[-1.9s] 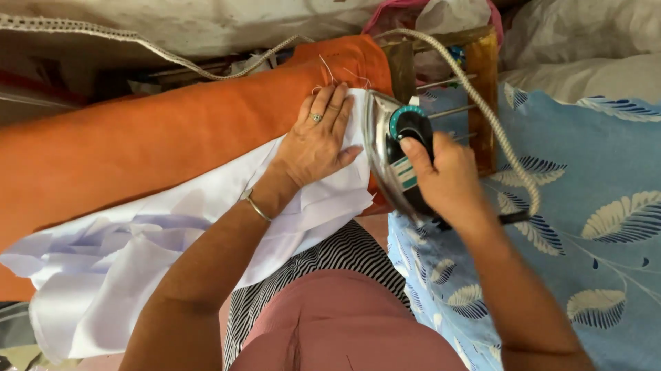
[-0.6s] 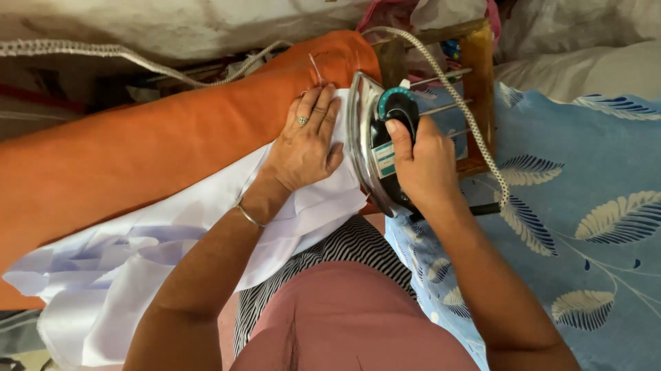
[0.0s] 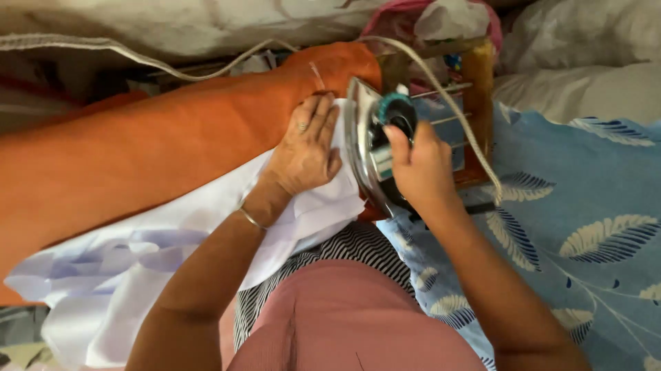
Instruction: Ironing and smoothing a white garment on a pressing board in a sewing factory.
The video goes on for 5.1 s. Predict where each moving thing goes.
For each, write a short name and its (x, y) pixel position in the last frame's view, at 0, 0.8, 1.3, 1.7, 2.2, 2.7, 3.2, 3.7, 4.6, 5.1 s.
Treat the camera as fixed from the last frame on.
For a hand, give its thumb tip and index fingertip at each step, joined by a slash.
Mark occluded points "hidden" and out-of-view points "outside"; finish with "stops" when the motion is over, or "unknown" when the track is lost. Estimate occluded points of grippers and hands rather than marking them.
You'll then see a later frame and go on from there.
black and chrome clothes iron: (383, 151) (414, 73) (464, 111) (464, 132) stops
white garment: (191, 232) (191, 232) (191, 232) (191, 232) (244, 231) (123, 302) outside outside (47, 291) outside
left hand: (336, 151)/(336, 106) (341, 146)/(324, 99) (335, 150)/(315, 105) (335, 140)/(312, 96) (270, 259)/(232, 255) outside (124, 259)/(90, 246) outside outside outside/(3, 310)
right hand: (388, 123)/(407, 127) (426, 20)/(447, 34) (492, 72)/(498, 91) (340, 224)/(312, 205) (324, 197)/(310, 202) (248, 148)/(247, 157) (232, 206)/(236, 202) (242, 191)/(236, 183) (305, 153)/(303, 132) (282, 199)/(263, 154)

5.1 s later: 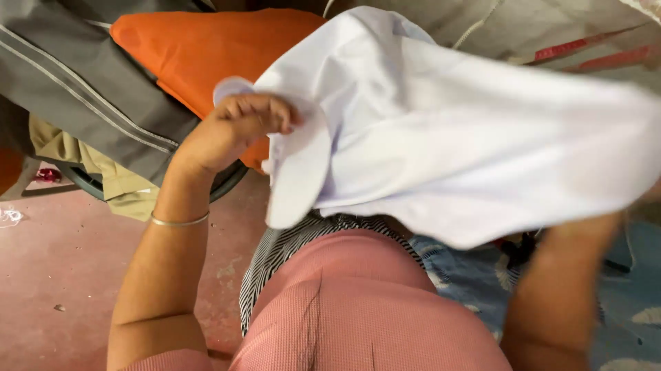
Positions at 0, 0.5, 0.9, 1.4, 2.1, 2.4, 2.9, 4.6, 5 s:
white garment: (434, 134) (364, 103) (370, 102) (380, 155) (340, 88) (340, 87) (353, 99) (285, 154) (376, 146)
left hand: (285, 125)/(292, 133) (319, 180)/(311, 160) (319, 150)/(318, 150) (244, 209)/(249, 208) (316, 156)/(311, 132) (351, 167)/(346, 154) (358, 177)/(351, 178) unknown
right hand: (544, 166)/(531, 133) (432, 128)/(426, 105) (457, 119)/(450, 97) (487, 151)/(478, 118) (411, 144)/(418, 131) (368, 159)/(363, 151) (360, 176)/(355, 161) (484, 265)/(484, 253) (488, 187)/(479, 179)

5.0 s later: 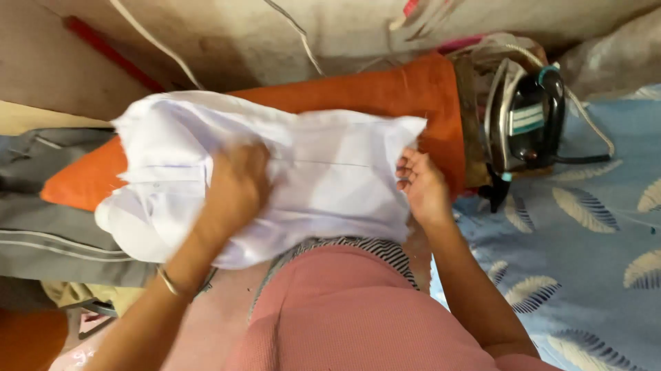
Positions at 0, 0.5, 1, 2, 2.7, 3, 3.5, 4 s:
white garment: (277, 180) (264, 187) (264, 201) (244, 151) (317, 147) (265, 142) (250, 139) (247, 141)
left hand: (257, 161)/(248, 146) (245, 221)/(234, 214) (176, 267)/(181, 266) (346, 189)/(341, 189) (317, 91)/(322, 63) (354, 92)/(357, 69) (358, 136)/(358, 140) (363, 131)/(369, 120)
right hand: (413, 156)/(405, 152) (416, 175)/(416, 171) (409, 180)/(406, 182) (375, 158)/(377, 152) (370, 156)/(378, 121) (371, 173)/(377, 135) (380, 115)/(388, 99) (390, 100)/(400, 73)

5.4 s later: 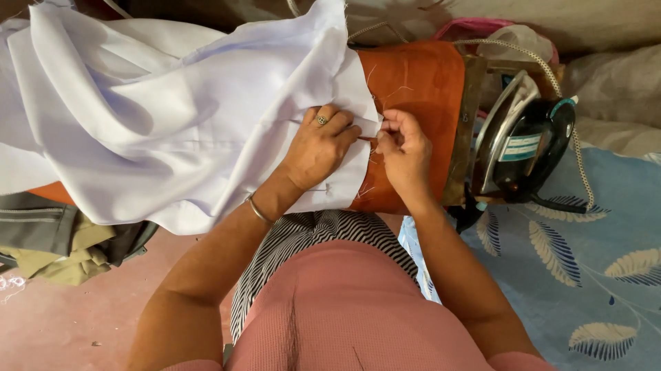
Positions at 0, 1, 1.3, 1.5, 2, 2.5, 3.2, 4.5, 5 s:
left hand: (359, 130)/(356, 132) (358, 128)/(352, 136) (357, 125)/(351, 132) (358, 126)/(353, 129) (341, 176)/(346, 156) (356, 185)/(358, 150) (349, 176)/(342, 141) (334, 180)/(328, 158) (321, 213)/(326, 209)
right hand: (382, 133)/(386, 115) (373, 140)/(365, 129) (380, 146)/(370, 130) (369, 149)/(369, 131) (374, 140)/(368, 138) (361, 140)/(358, 135) (353, 132)/(353, 132) (357, 152)/(352, 135) (333, 134)/(334, 105)

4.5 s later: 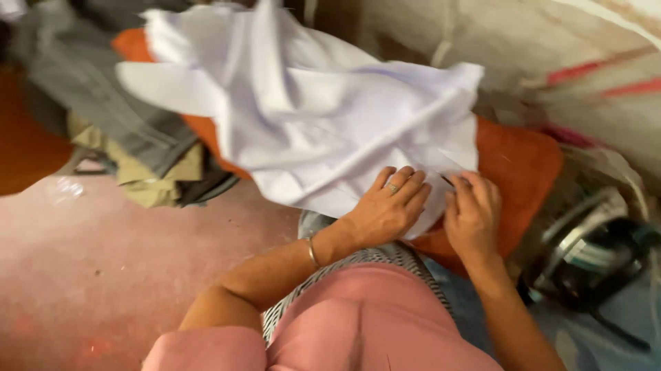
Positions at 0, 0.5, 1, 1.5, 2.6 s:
white garment: (330, 124) (323, 121) (315, 129) (323, 139) (266, 181)
left hand: (421, 206)/(426, 185) (401, 228)/(404, 227) (196, 112)/(194, 102) (245, 90)/(248, 95) (241, 167)/(267, 163)
right hand: (448, 191)/(451, 175) (432, 169)/(441, 146) (482, 210)/(488, 194) (377, 287)/(383, 269) (348, 211)/(349, 216)

